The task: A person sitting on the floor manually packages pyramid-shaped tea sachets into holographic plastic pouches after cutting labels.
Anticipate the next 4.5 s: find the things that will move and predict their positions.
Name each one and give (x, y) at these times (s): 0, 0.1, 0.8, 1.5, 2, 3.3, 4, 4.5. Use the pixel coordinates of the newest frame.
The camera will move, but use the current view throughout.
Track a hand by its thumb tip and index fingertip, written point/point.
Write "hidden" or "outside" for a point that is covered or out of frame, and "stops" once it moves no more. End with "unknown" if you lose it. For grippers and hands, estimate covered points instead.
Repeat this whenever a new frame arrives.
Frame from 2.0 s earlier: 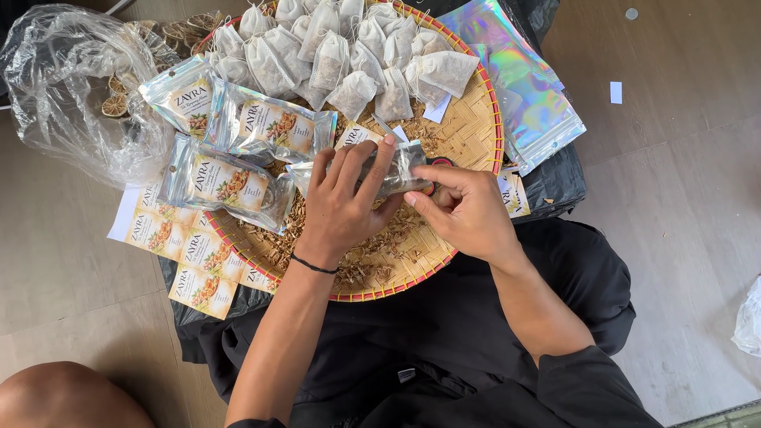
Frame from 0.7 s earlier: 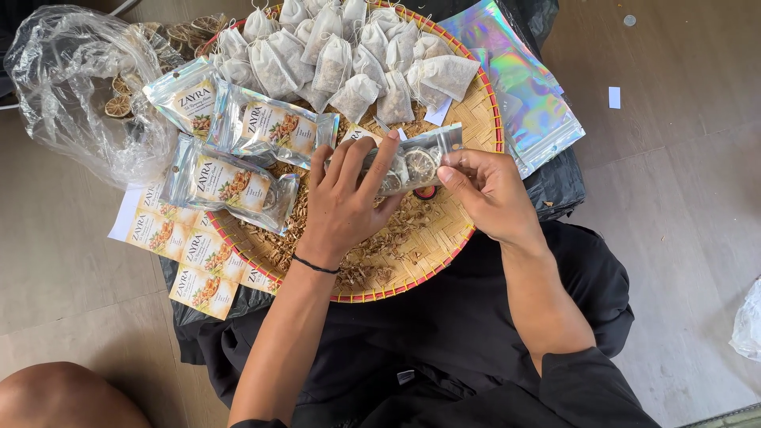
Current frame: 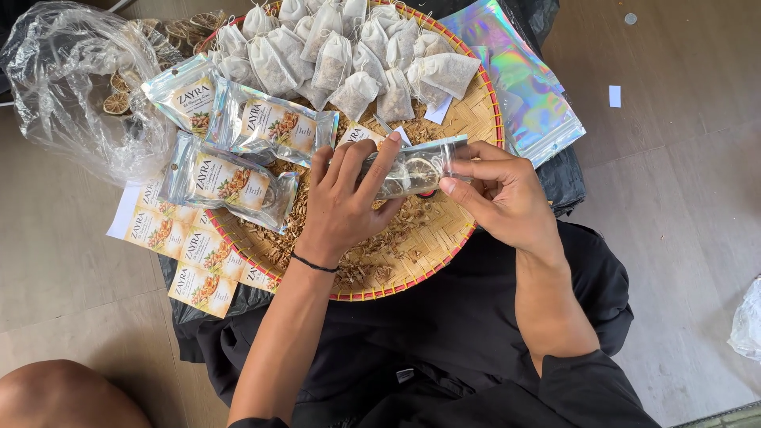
clear holographic pouch with tea and citrus slices: (398, 170) (398, 169) (397, 172) (391, 168) (405, 146) (317, 160) (338, 168) (375, 168)
ZAYRA paper label: (360, 139) (360, 139) (360, 139) (360, 139) (360, 139) (360, 139) (427, 133) (478, 128)
left hand: (403, 181)/(399, 133) (401, 181)/(399, 133) (398, 184)/(403, 144) (397, 190)/(390, 132) (336, 147)/(309, 115) (356, 179)/(295, 129) (367, 188)/(322, 138) (389, 192)/(370, 138)
right hand: (446, 180)/(440, 160) (448, 180)/(443, 154) (444, 182)/(431, 154) (441, 169)/(452, 146) (455, 143)/(474, 140) (378, 136)/(362, 129) (383, 139)/(375, 132) (481, 126)/(501, 118)

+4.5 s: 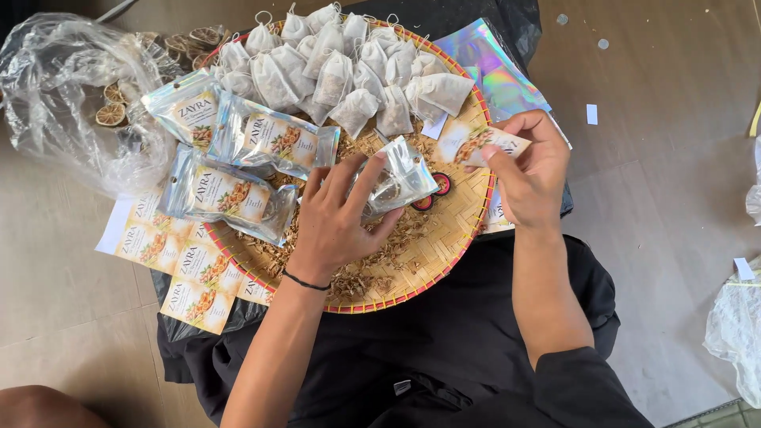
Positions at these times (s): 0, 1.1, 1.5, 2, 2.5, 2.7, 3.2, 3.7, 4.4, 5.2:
ZAYRA paper label: (485, 145) (458, 165) (457, 168) (457, 179) (461, 182) (458, 175) (453, 183) (443, 181) (455, 166) (449, 166)
left hand: (398, 204)/(385, 152) (407, 203)/(402, 187) (404, 204)/(401, 188) (409, 211)/(405, 188) (409, 213)/(411, 184) (411, 217)/(413, 182) (405, 211)/(412, 184) (403, 212)/(406, 183) (397, 201)/(374, 151) (388, 197)/(382, 171)
right hand: (486, 144)/(503, 137) (459, 170)/(453, 145) (455, 169)/(453, 148) (458, 180)/(452, 160) (461, 180)/(454, 159) (458, 176)/(453, 154) (448, 183)/(445, 168) (438, 181)/(439, 163) (439, 175)/(453, 148) (436, 179)/(450, 137)

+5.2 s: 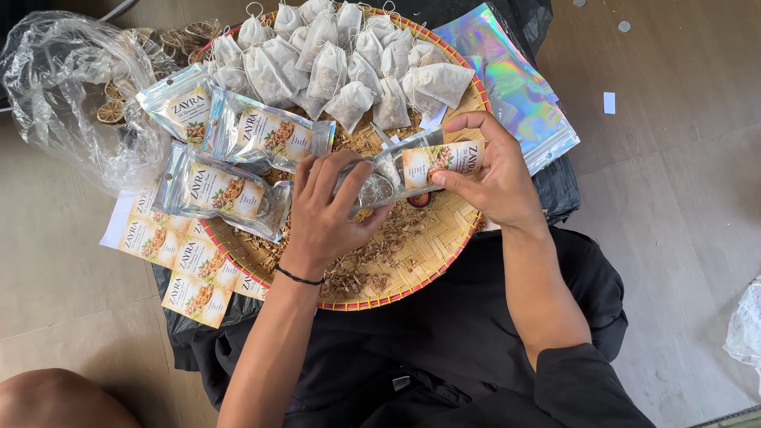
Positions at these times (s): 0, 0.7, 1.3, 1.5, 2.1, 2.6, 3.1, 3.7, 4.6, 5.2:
ZAYRA paper label: (442, 163) (439, 165) (432, 169) (429, 171) (427, 162) (415, 164) (417, 168) (417, 168) (411, 172) (404, 169)
left hand: (383, 194)/(373, 168) (384, 193)/(378, 176) (384, 194)/(378, 177) (385, 195)/(378, 173) (372, 193)/(369, 172) (362, 193)/(366, 181) (363, 195)/(368, 184) (359, 198)/(375, 178) (359, 200)/(371, 169) (358, 197)/(368, 168)
right hand: (432, 176)/(446, 130) (429, 178)/(446, 127) (429, 174)/(446, 129) (427, 176)/(439, 129) (433, 161)/(456, 123) (426, 158)/(445, 129) (424, 163)/(444, 136) (426, 161)/(447, 134) (425, 162)/(432, 136) (424, 159)/(443, 129)

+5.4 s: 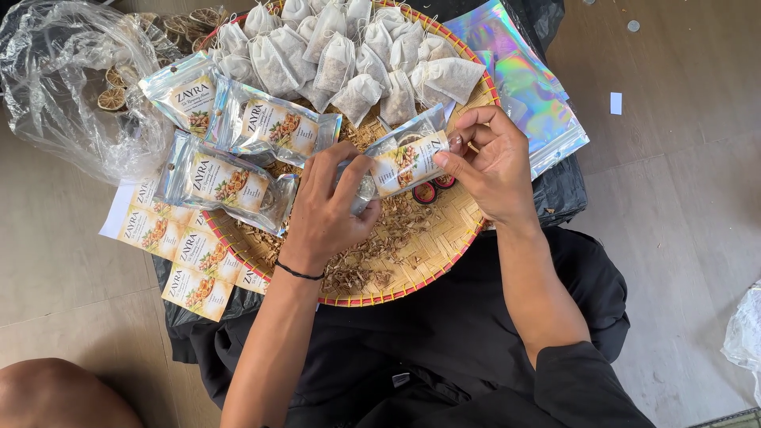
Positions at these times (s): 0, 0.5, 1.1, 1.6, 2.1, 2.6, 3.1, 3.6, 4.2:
clear holographic pouch with tea and citrus slices: (394, 162) (396, 161) (396, 163) (395, 163) (394, 163) (397, 163) (401, 163) (408, 182) (406, 181)
ZAYRA paper label: (410, 163) (406, 163) (401, 169) (400, 167) (399, 167) (400, 168) (405, 168) (411, 189) (402, 191)
left hand: (364, 189)/(373, 159) (372, 189)/(374, 159) (372, 187)/(373, 161) (373, 186)/(374, 160) (376, 185)/(373, 158) (381, 186)/(375, 159) (393, 193)/(380, 156) (392, 177)/(385, 171) (410, 162)/(405, 162)
right hand: (432, 155)/(456, 123) (434, 156)/(457, 124) (435, 161)/(448, 128) (433, 157)/(451, 129) (430, 156)/(449, 126) (435, 154)/(451, 134) (437, 154)/(454, 134) (436, 157)/(451, 131) (419, 176)/(434, 111)

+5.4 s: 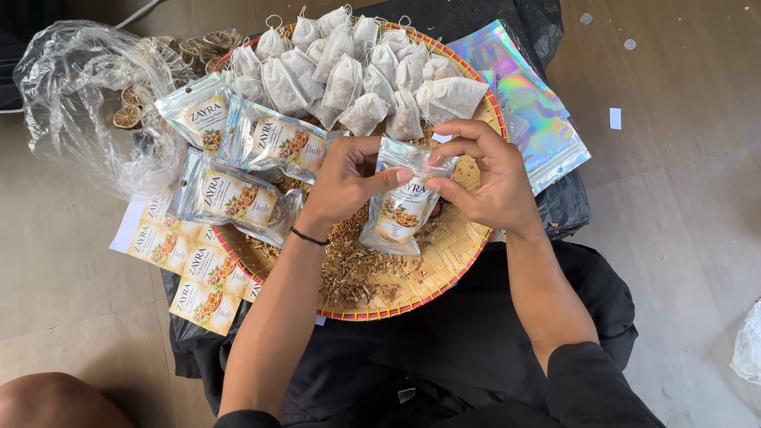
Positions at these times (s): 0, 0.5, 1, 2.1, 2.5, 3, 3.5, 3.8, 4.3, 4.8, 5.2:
left hand: (410, 174)/(410, 169) (410, 176)/(410, 172) (405, 172)/(410, 165) (401, 158)/(397, 173) (401, 161)/(400, 171) (401, 160)/(403, 172) (405, 163)/(401, 175) (404, 162)/(399, 175) (400, 159)/(401, 173) (405, 162)/(400, 178) (385, 146)/(370, 173)
right hand: (425, 186)/(434, 131) (429, 180)/(421, 146) (423, 165)/(438, 130) (417, 163)/(418, 162) (418, 163)/(418, 163) (418, 166)/(416, 171) (420, 165)/(417, 178) (417, 167)/(413, 177) (423, 166)/(418, 179) (421, 167)/(419, 182) (425, 164)/(423, 171)

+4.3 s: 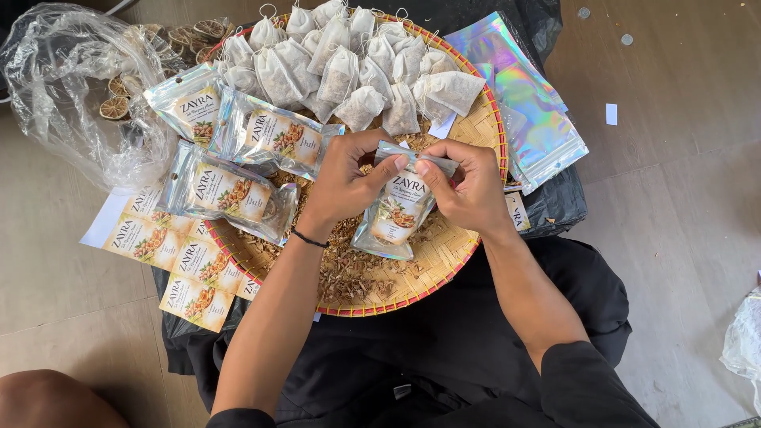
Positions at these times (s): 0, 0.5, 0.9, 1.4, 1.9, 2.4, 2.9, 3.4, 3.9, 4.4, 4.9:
clear holographic pouch with tea and citrus slices: (401, 201) (403, 204) (398, 190) (398, 190) (401, 187) (326, 143) (248, 177) (271, 189) (241, 159) (227, 153) (227, 158)
ZAYRA paper label: (400, 207) (402, 211) (394, 199) (394, 197) (400, 194) (332, 147) (248, 175) (277, 187) (241, 159) (225, 154) (234, 162)
filled holographic ZAYRA pouch: (282, 134) (282, 134) (282, 134) (282, 134) (282, 134) (282, 134) (282, 134) (282, 134) (290, 125) (277, 110) (272, 109)
left hand: (400, 155)/(401, 169) (405, 157)/(400, 174) (385, 142)/(369, 168) (384, 140)/(376, 162) (385, 141)/(374, 161) (279, 119)/(287, 124) (195, 183)/(177, 170) (341, 219)/(268, 161) (311, 195)/(280, 136) (313, 171)/(280, 119) (345, 192)/(323, 154)
right hand: (423, 162)/(418, 176) (421, 163)/(419, 179) (426, 160)/(423, 167) (428, 150)/(434, 165) (438, 145)/(435, 163) (471, 140)/(471, 122) (474, 145)/(477, 130) (485, 143)/(486, 129) (471, 152)/(469, 140) (434, 168)/(428, 165) (430, 172)/(424, 171)

